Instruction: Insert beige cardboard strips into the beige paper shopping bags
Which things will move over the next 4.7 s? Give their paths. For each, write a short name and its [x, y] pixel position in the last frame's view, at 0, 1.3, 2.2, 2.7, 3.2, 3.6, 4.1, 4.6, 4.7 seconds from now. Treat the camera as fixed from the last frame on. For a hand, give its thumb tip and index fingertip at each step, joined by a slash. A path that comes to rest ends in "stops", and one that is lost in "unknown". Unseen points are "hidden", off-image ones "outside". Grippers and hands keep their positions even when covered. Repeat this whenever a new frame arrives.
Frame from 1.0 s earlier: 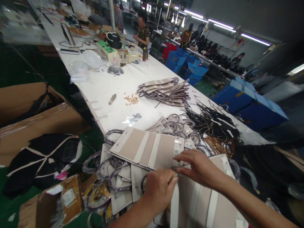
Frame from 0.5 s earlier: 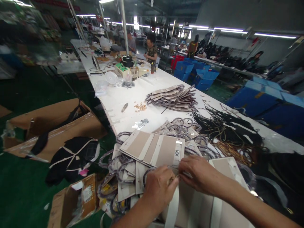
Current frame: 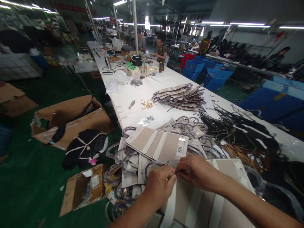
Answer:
beige bag with cream straps: [200, 204] [202, 197] [203, 200] [211, 218] [213, 219] [206, 212] [204, 203] stops
left hand: [172, 176]/[174, 180] [174, 185]/[178, 181] [173, 185]/[175, 175] [178, 182]/[174, 188] [183, 188]/[185, 191] [180, 184]/[181, 189] [175, 176]/[177, 177] [174, 180]/[176, 182] [174, 180]/[176, 181]
right hand: [180, 175]/[179, 177] [179, 145]/[174, 144] [180, 143]/[178, 139] [180, 186]/[180, 190] [191, 185]/[186, 182] [189, 169]/[188, 171] [177, 157]/[176, 160] [173, 157]/[169, 156] [173, 157]/[168, 153]

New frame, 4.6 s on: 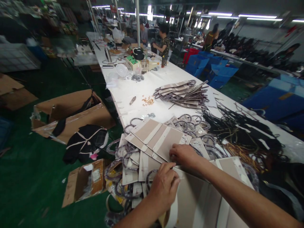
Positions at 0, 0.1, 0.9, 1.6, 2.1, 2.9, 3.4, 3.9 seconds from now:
beige bag with cream straps: [205, 205] [205, 205] [222, 221] [217, 209] [211, 195] [212, 201] [213, 203] [215, 204]
beige bag with wrapped dark handle: hidden hidden hidden hidden hidden hidden [189, 227] outside
left hand: [176, 180]/[179, 182] [176, 180]/[179, 182] [185, 181]/[178, 186] [183, 173]/[184, 181] [184, 172]/[186, 175] [185, 168]/[186, 168] [192, 173]/[188, 168] [204, 174]/[192, 168]
right hand: [175, 156]/[171, 155] [175, 156]/[170, 152] [188, 174]/[189, 176] [192, 171]/[189, 171] [184, 136]/[182, 137] outside outside outside

